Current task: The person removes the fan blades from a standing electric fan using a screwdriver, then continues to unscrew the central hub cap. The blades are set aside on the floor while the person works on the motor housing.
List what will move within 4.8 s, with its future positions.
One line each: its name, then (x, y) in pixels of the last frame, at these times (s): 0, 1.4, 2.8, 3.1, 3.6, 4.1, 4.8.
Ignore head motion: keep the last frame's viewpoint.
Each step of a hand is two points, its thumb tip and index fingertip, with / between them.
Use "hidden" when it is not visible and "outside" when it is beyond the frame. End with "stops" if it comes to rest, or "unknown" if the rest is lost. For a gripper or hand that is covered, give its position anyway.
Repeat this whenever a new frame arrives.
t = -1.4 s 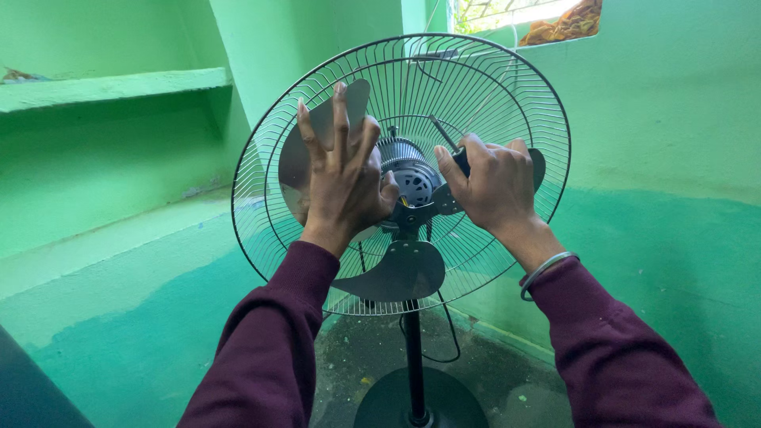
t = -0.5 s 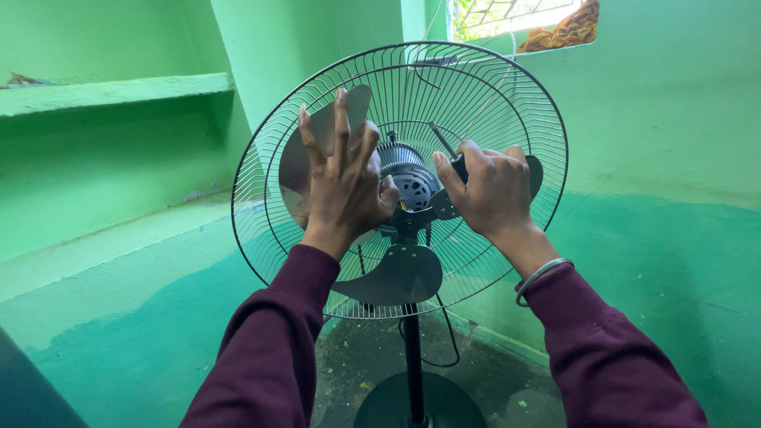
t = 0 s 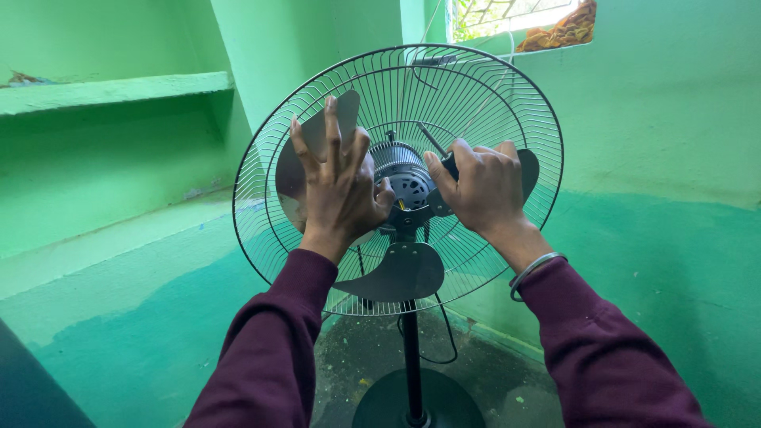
black-handled screwdriver: (447, 159) hidden (429, 134) (438, 125) hidden hidden hidden
right hand: (426, 158)/(453, 168) (433, 173)/(429, 174) (417, 192)/(419, 198) (422, 186)/(419, 191) (426, 195)/(433, 193) (427, 200)/(435, 191) (426, 204)/(433, 198)

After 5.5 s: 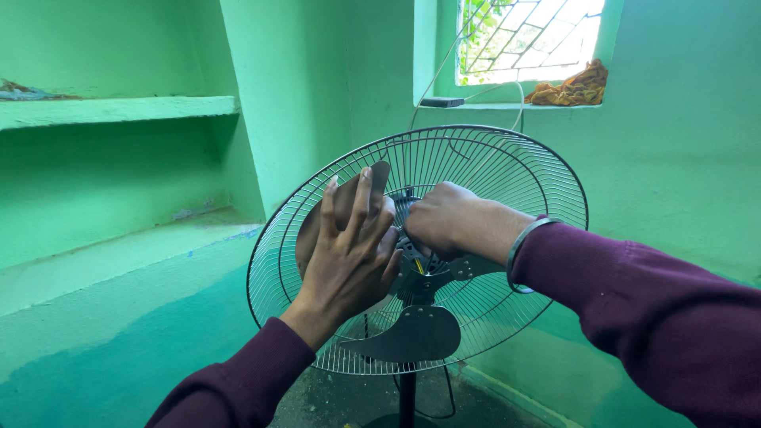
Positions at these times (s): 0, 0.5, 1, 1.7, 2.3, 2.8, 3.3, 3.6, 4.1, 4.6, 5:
left hand: (399, 252)/(383, 222) (396, 252)/(383, 226) (389, 252)/(380, 225) (389, 252)/(373, 229) (387, 254)/(372, 233) (389, 254)/(373, 232) (390, 256)/(367, 241) (395, 254)/(374, 234) (393, 252)/(375, 232) (394, 253)/(377, 229) (395, 250)/(382, 225)
right hand: (436, 255)/(439, 245) (439, 258)/(432, 234) (434, 262)/(447, 247) (451, 261)/(456, 262) (438, 255)/(448, 252) (435, 253)/(453, 251) (432, 250)/(463, 250) (428, 253)/(456, 253) (442, 268)/(439, 252) (442, 263)/(438, 251) (436, 265)/(434, 238)

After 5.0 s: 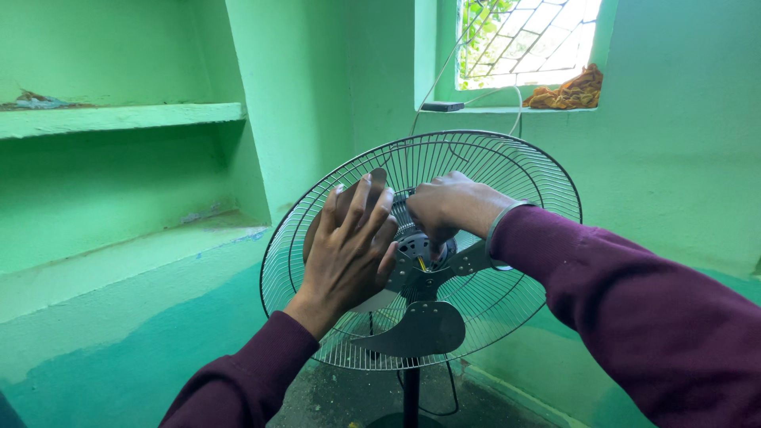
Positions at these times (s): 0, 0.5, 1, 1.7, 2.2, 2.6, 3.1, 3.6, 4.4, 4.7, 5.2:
right hand: (435, 262)/(434, 235) (431, 263)/(441, 237) (434, 262)/(438, 239) (443, 263)/(434, 239) (440, 261)/(433, 243) (433, 251)/(433, 243) (434, 251)/(438, 239) (438, 246)/(439, 233) (435, 250)/(440, 246) (444, 262)/(434, 235) (440, 261)/(437, 229)

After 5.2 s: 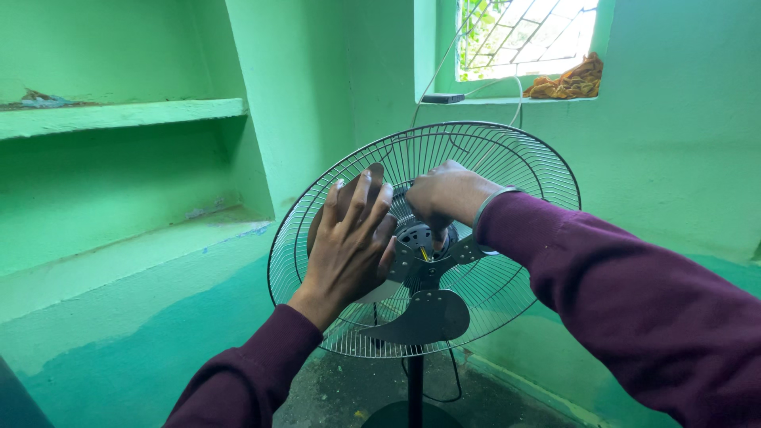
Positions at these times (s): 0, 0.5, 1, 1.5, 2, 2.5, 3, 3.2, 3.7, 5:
three-blade metal fan propeller: (423, 271) (423, 273) (426, 271) (425, 273) (438, 279) (436, 280) (440, 282) (440, 288) (433, 342) outside
black-handled screwdriver: hidden hidden hidden hidden (502, 283) (465, 275) (469, 281) (474, 285) (470, 318) (493, 355)
left hand: (393, 242)/(378, 222) (391, 242)/(379, 221) (387, 243)/(381, 185) (386, 246)/(361, 174) (386, 244)/(358, 169) (383, 244)/(358, 170) (387, 248)/(362, 172) (381, 248)/(347, 177) (350, 403)/(356, 399) outside
right hand: (439, 251)/(436, 221) (446, 252)/(438, 228) (443, 255)/(438, 229) (445, 229)/(446, 228) (479, 267)/(478, 283) (442, 268)/(446, 269) (443, 272)/(446, 274) (447, 277)/(448, 279) (443, 325)/(448, 319) (489, 335)/(489, 336)

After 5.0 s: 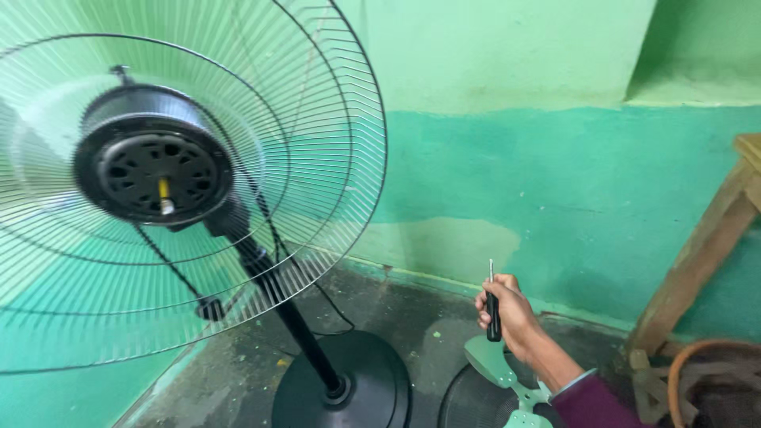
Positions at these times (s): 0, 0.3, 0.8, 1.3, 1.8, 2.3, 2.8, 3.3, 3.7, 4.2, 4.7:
black-handled screwdriver: (492, 303) (491, 300) (494, 349) (494, 245) (513, 215) (511, 214) (509, 212) (509, 208) (515, 210) stops
left hand: (433, 399)/(435, 400) (443, 398)/(444, 399) (363, 342)/(353, 330) (324, 320)/(289, 297) (333, 309)/(298, 281) (336, 308)/(303, 281) (307, 304)/(259, 281) (315, 305)/(287, 264) (315, 305)/(286, 264) (313, 306)/(257, 269) (319, 304)/(271, 267)
right hand: (488, 282)/(488, 284) (490, 280)/(484, 276) (492, 350)/(485, 330) (493, 244)/(486, 229) (504, 219)/(503, 199) (502, 217)/(501, 198) (513, 199)/(503, 206) (504, 205)/(500, 207) (503, 210)/(507, 195) (504, 213)/(526, 191) (503, 213)/(531, 212)

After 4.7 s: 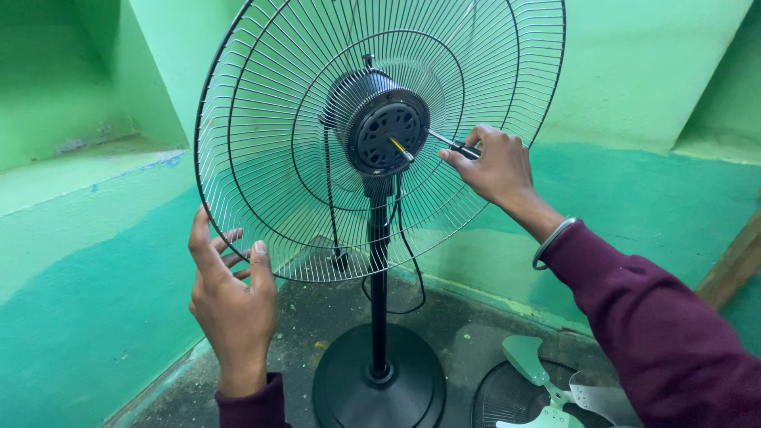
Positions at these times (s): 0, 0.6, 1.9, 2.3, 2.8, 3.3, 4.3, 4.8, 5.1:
right hand: (444, 153)/(470, 153) (449, 150)/(466, 139) (445, 151)/(445, 137) (444, 150)/(453, 140) (444, 137)/(454, 143) (451, 141)/(450, 140) (442, 144)/(447, 138) (449, 153)/(458, 133) (446, 141)/(453, 124)

